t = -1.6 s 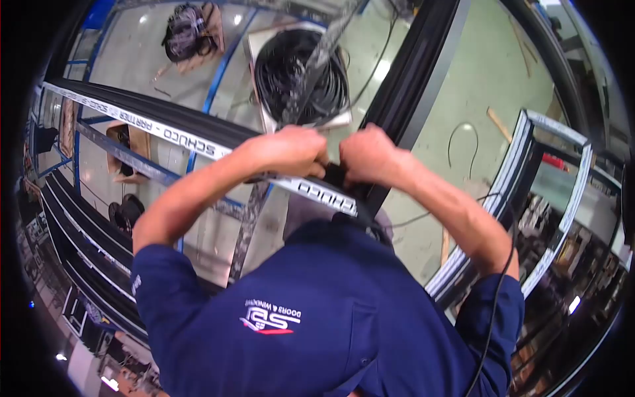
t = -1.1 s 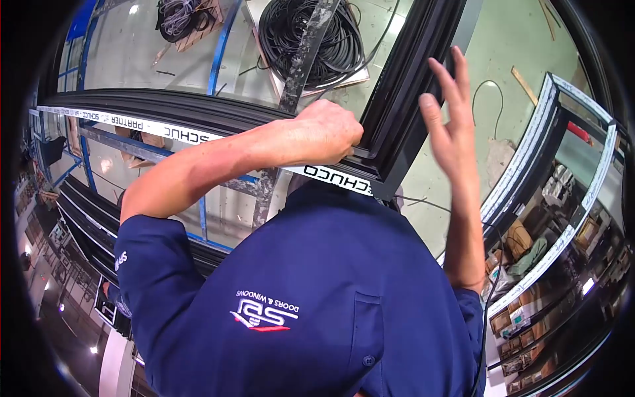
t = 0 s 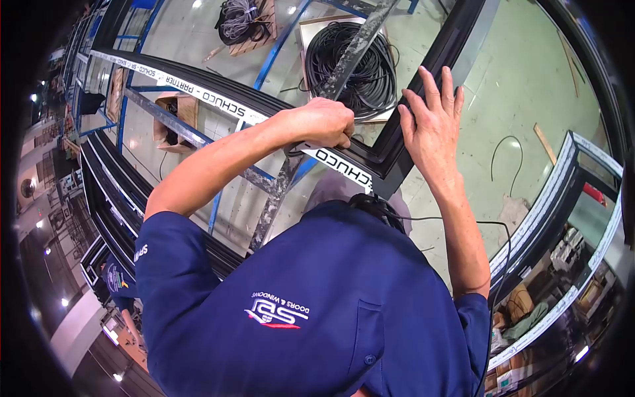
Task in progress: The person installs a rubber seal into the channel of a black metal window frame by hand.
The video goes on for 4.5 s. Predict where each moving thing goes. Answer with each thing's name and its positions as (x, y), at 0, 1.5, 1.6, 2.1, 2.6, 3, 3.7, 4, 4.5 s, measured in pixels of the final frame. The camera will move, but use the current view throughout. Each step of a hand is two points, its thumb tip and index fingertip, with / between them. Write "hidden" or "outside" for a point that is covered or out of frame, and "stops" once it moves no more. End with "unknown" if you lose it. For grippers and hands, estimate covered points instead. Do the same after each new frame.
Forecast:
long black rubber seal strip: (298, 149) (353, 149) (356, 154) (352, 152) (343, 145) (344, 144) (353, 151) (293, 146) (295, 144)
left hand: (345, 148)/(342, 139) (346, 155)/(333, 140) (347, 155)/(335, 141) (343, 153)/(339, 140) (326, 144)/(322, 134) (313, 132)/(295, 115) (331, 143)/(333, 143) (342, 151)/(338, 142) (346, 155)/(340, 139)
right hand: (404, 107)/(409, 93) (390, 151)/(387, 136) (386, 156)/(387, 138) (374, 161)/(374, 148) (359, 158)/(374, 137) (347, 151)/(364, 134) (396, 139)/(385, 129) (395, 142)/(386, 130) (377, 161)/(377, 147)

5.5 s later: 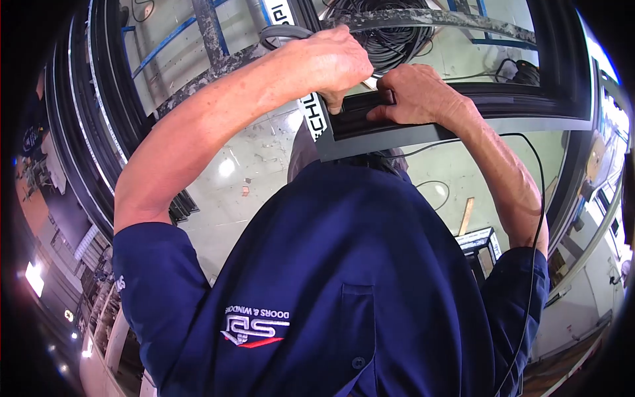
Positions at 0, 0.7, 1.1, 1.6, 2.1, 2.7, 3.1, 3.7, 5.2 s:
long black rubber seal strip: (288, 33) (333, 94) (332, 92) (338, 101) (290, 34) (295, 32) (255, 51) (404, 137) hidden
left hand: (326, 109)/(334, 80) (319, 88)/(316, 64) (322, 85)/(322, 60) (328, 96)/(331, 71) (335, 121)/(331, 95) (276, 59)/(279, 43) (204, 118)/(224, 121) outside unknown
right hand: (374, 117)/(397, 101) (365, 123)/(384, 105) (366, 115)/(377, 99) (396, 115)/(419, 100) (379, 118)/(401, 100) (324, 76)/(337, 77) (314, 71)/(332, 77) (425, 181)/(430, 169) unknown

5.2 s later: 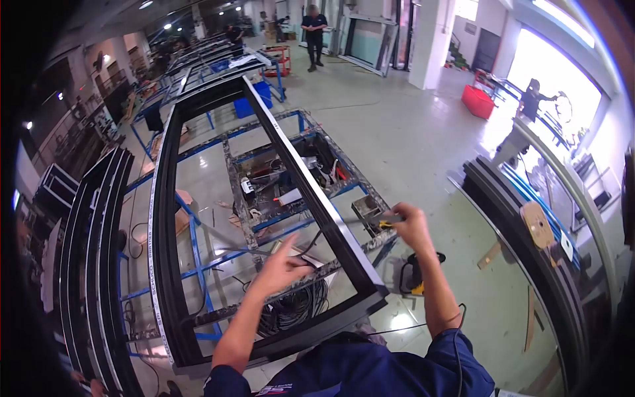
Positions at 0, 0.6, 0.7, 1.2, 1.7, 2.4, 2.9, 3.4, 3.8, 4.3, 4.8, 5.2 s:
long black rubber seal strip: (342, 224) (315, 211) (309, 205) (407, 162) (331, 142) (386, 205) (320, 132) (364, 213) (382, 171) (303, 176) (270, 226) (329, 226)
left hand: (310, 272)/(296, 234) (267, 169)/(273, 177) (268, 195)/(273, 205) (426, 220)/(422, 212) (337, 109)/(336, 128) (421, 218)/(414, 206) (303, 76)/(314, 85) (370, 203)/(368, 197) (380, 167)/(383, 172) (87, 64)/(105, 68) unknown
right hand: (391, 218)/(392, 217) (395, 245)/(398, 249) (403, 232)/(407, 240) (404, 188)/(398, 184) (386, 250)/(382, 236) (414, 190)/(409, 177) (394, 239)/(394, 231) (422, 189)/(421, 198) (412, 169)/(410, 139) (406, 255)/(413, 241) (385, 245)/(385, 249) (471, 187)/(465, 194)

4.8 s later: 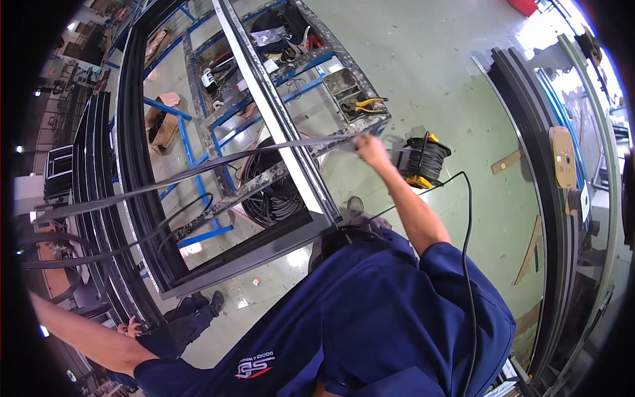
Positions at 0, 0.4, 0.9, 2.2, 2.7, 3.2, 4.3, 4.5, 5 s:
long black rubber seal strip: (129, 196) (169, 191) (162, 195) (124, 169) (109, 225) hidden (128, 188) (129, 178) (132, 168)
right hand: (358, 139)/(359, 142) (489, 90)/(478, 97) unknown

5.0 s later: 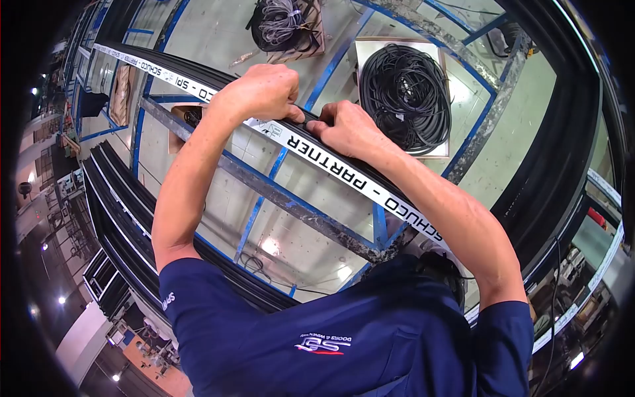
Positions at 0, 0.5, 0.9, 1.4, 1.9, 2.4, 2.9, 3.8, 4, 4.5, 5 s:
long black rubber seal strip: (306, 117) (337, 134) (365, 152) (383, 162) (400, 145) (422, 163) (440, 186) (448, 206) (455, 214) (466, 231) (463, 231)
left hand: (297, 119)/(277, 104) (325, 134)/(313, 119) (355, 150)/(333, 131) (387, 173)/(375, 152) (438, 209)/(429, 191) (455, 223)/(448, 206) (470, 237)/(460, 225) (490, 254)/(479, 234) (495, 260)/(486, 240) (503, 267)/(495, 252) (501, 267)/(491, 246)
right hand: (311, 129)/(322, 127) (354, 154)/(367, 153) (394, 180)/(402, 174) (541, 228)/(547, 217) (537, 228)/(539, 227) (540, 231)/(539, 230) (573, 256)/(558, 240) (571, 251)/(554, 239) (569, 251)/(553, 240) (552, 244)/(545, 240) (517, 249)/(514, 238)

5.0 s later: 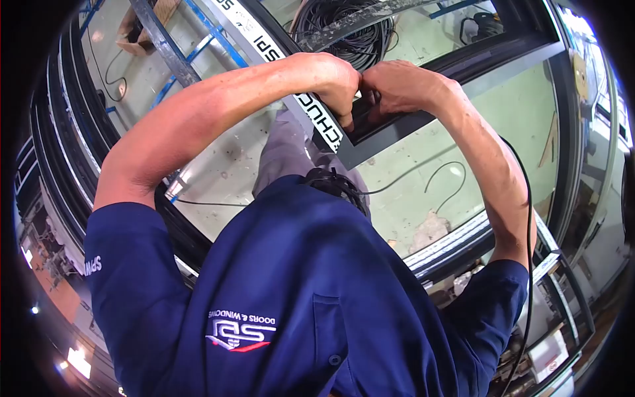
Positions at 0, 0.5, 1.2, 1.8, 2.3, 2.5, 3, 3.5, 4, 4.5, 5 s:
long black rubber seal strip: (283, 42) (339, 117) (278, 43) (315, 78) (327, 98) (336, 113) (275, 35) (261, 26) outside outside outside
left hand: (345, 130)/(337, 103) (328, 120)/(321, 102) (340, 133)/(330, 107) (305, 78)/(296, 61) (318, 92)/(306, 69) (327, 110)/(320, 85) (343, 127)/(329, 99) (342, 134)/(335, 106) outside outside (256, 11)/outside
right hand: (380, 114)/(378, 102) (387, 112)/(391, 95) (377, 118)/(382, 102) (433, 79)/(438, 68) (473, 51)/(470, 52) (473, 50)/(470, 50) (476, 51)/(473, 54) (479, 48)/(482, 63) (446, 37)/(456, 47) (452, 33)/(463, 55) (451, 35)/(460, 52)

